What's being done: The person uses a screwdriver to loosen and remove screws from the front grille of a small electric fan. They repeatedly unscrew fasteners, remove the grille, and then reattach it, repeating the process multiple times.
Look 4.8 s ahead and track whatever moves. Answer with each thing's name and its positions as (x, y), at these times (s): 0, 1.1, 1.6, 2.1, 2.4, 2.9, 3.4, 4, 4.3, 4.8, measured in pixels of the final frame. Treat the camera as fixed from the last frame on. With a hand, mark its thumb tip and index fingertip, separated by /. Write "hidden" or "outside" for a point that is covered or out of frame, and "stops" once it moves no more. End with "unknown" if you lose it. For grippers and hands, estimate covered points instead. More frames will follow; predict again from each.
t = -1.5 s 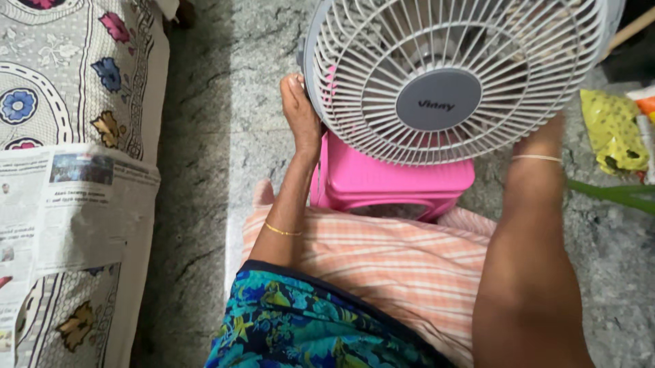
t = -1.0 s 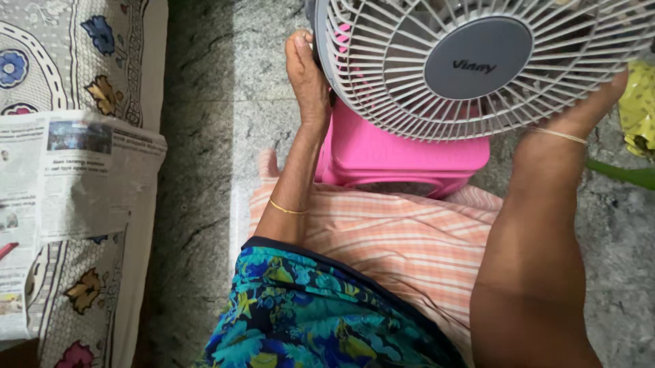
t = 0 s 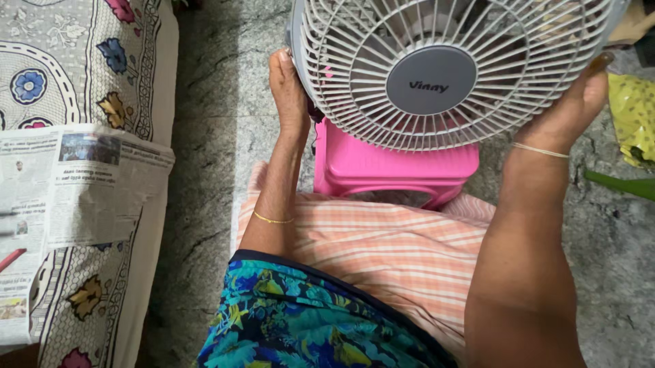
grey electric table fan: (445, 53) (458, 21) (458, 21) (458, 21) (458, 21) (457, 12) (453, 7) (454, 14) stops
amber-handled screwdriver: (599, 64) (432, 101) (426, 123) (372, 105) (385, 99) (403, 89) (408, 89) stops
small dirty white cloth wad: hidden hidden (442, 114) (497, 108) outside (474, 6) (441, 0) (520, 2) outside outside
left hand: (283, 56)/(296, 56) (441, 110)/(459, 83) (410, 104)/(446, 93) (345, 90)/(386, 71) (339, 43)/(349, 17) (397, 70)/(399, 29) (392, 80)/(405, 38) (396, 77)/(407, 44) stops
right hand: (597, 62)/(570, 43) (450, 124)/(468, 69) (460, 140)/(469, 98) (489, 96)/(508, 93) (537, 7)/(556, 1) outside (464, 19)/outside (537, 3)/outside outside (541, 5)/outside

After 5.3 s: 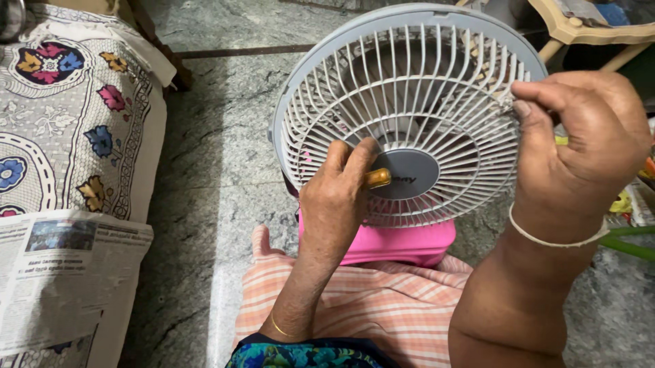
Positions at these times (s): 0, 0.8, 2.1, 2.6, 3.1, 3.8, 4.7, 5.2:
grey electric table fan: (410, 112) (406, 117) (425, 108) (425, 108) (425, 108) (425, 108) (430, 123) (426, 121)
amber-handled screwdriver: (377, 179) (371, 177) hidden hidden hidden (469, 242) (427, 198) (420, 195)
pink-handled paintbrush: hidden hidden outside outside (113, 305) (554, 277) (642, 229) (654, 203)
small dirty white cloth wad: (504, 100) (414, 173) hidden hidden hidden hidden (390, 234) (390, 234)
left hand: (365, 167)/(372, 144) (361, 163)/(369, 145) (252, 196)/(252, 185) (16, 317)/outside (156, 275)/(152, 255) (468, 218)/(498, 189) (410, 177)/(430, 146) (413, 177)/(425, 146)
right hand: (521, 119)/(523, 106) (430, 181)/(424, 173) (382, 231)/(379, 234) (368, 249)/(363, 245) (359, 237)/(351, 232) (488, 257)/(503, 241) (568, 169)/(598, 179) (599, 175)/(621, 179)

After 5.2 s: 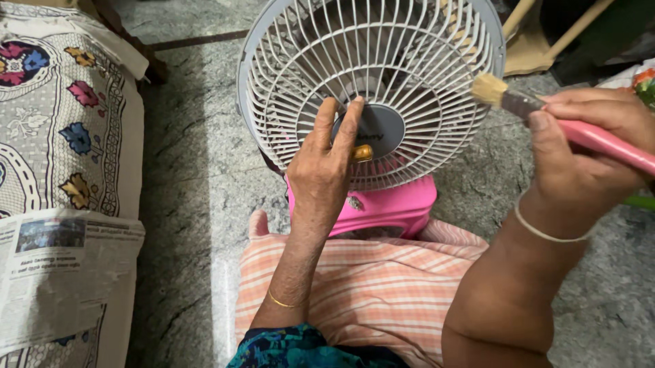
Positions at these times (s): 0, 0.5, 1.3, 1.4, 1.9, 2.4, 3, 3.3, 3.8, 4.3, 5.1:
grey electric table fan: (370, 82) (370, 87) (369, 94) (367, 93) (370, 98) (371, 105) (371, 123) (373, 131) (374, 133) (369, 118) (374, 80)
amber-handled screwdriver: (362, 153) (333, 154) (328, 142) (327, 141) (327, 140) (329, 142) (327, 141) (330, 140) (331, 139) (330, 140) (344, 144)
pink-handled paintbrush: (568, 128) (555, 147) (512, 170) (473, 161) (440, 174) (465, 155) (421, 193) (430, 200) (437, 203) (513, 171) (500, 64)
left hand: (356, 138)/(357, 102) (333, 126)/(320, 99) (309, 133)/(312, 94) (307, 133)/(311, 95) (316, 131)/(313, 96) (312, 130)/(313, 97) (311, 131)/(312, 106) (315, 135)/(314, 116) (313, 137)/(316, 118) (319, 131)/(318, 100) (331, 135)/(328, 101)
right hand: (526, 110)/(546, 112) (513, 107)/(526, 109) (458, 162)/(469, 153) (435, 158)/(444, 146) (408, 171)/(412, 161) (425, 146)/(430, 142) (402, 187)/(409, 180) (400, 195)/(409, 189) (403, 206)/(409, 201) (497, 145)/(507, 151) (453, 65)/(464, 62)

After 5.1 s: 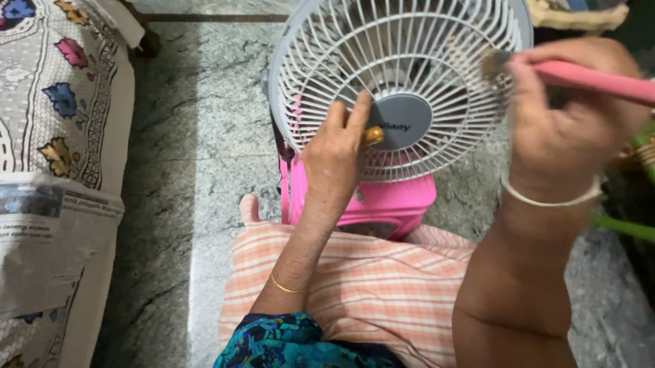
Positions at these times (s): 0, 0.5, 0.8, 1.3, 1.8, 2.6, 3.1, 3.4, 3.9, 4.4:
grey electric table fan: (401, 80) (407, 69) (406, 74) (404, 65) (411, 75) (408, 76) (410, 73) (409, 73) (411, 75) (403, 70)
amber-handled screwdriver: (372, 136) (375, 134) (376, 136) (372, 130) (371, 135) (368, 138) (366, 134) (363, 135) (280, 103) (274, 104)
pink-handled paintbrush: (568, 75) outside outside (579, 89) (468, 155) (468, 134) (420, 136) (445, 147) (406, 147) (367, 145)
left hand: (358, 126)/(364, 92) (354, 124)/(367, 90) (355, 126)/(368, 92) (352, 122)/(364, 89) (361, 122)/(368, 88) (352, 125)/(363, 94) (351, 126)/(361, 92) (353, 130)/(360, 95) (281, 93)/(277, 68) (282, 90)/(278, 69)
right hand: (507, 72)/(521, 70) outside outside (568, 96)/(578, 92) (440, 145)/(450, 135) (422, 118)/(447, 112) (399, 126)/(419, 115) (405, 133)/(419, 124) (369, 131)/(382, 123) (340, 138)/(347, 130)

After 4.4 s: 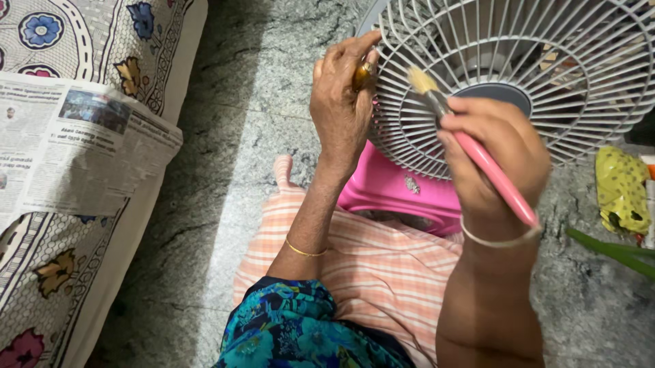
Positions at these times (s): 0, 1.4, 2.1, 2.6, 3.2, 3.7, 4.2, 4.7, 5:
grey electric table fan: (507, 66) (498, 120) (483, 113) (483, 113) (483, 113) (483, 113) (483, 113) (483, 113) (517, 77)
amber-handled screwdriver: (362, 75) (341, 84) (390, 234) (343, 230) (294, 226) (394, 237) (508, 222) (650, 199) (631, 130)
pink-handled paintbrush: (471, 146) (471, 227) (445, 228) (348, 235) (396, 277) hidden hidden hidden hidden
left hand: (374, 61)/(379, 36) (359, 77)/(350, 88) (387, 228)/(406, 204) (333, 232)/(339, 216) (320, 225)/(326, 216) (405, 248)/(403, 221) (489, 224)/(496, 180) (498, 135)/(527, 100) (477, 46)/outside
right hand: (440, 131)/(453, 125) (445, 210)/(450, 207) (426, 239)/(425, 228) (375, 234)/(370, 219) (379, 236)/(368, 229) (438, 227)/(433, 219) (515, 240)/(494, 216) (642, 203)/(638, 187) (593, 114)/(627, 111)

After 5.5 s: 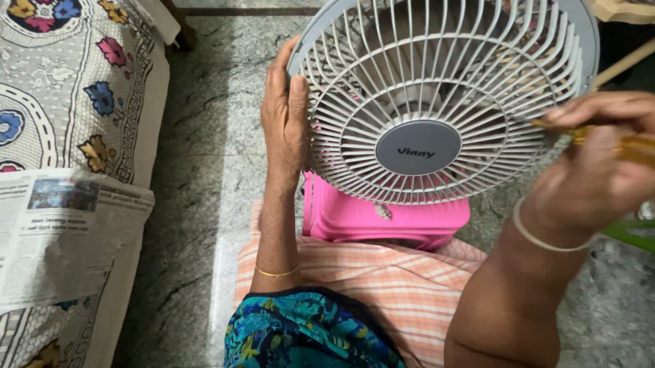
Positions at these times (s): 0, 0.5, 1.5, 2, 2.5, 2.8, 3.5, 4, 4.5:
grey electric table fan: (440, 92) (444, 92) (433, 90) (416, 92) (420, 89) (415, 101) (399, 95) (451, 107) (437, 90)
amber-handled screwdriver: (604, 140) (563, 174) (598, 90) (562, 111) (553, 108) (553, 112) (546, 126) (568, 150) (568, 139)
left hand: (300, 77)/(291, 39) (365, 96)/(312, 47) (511, 114)/(497, 37) (403, 68)/(388, 11) (413, 91)/(380, 25) (278, 81)/(280, 32) (256, 114)/(277, 102) (286, 83)/(294, 64) (280, 110)/(308, 117)
right hand: (590, 115)/(597, 115) (571, 105)/(572, 87) (577, 60)/(585, 34) (529, 73)/(539, 46) (529, 76)/(530, 51) (523, 85)/(533, 56) (530, 107)/(510, 94) (552, 123)/(532, 96) (547, 118)/(524, 99)

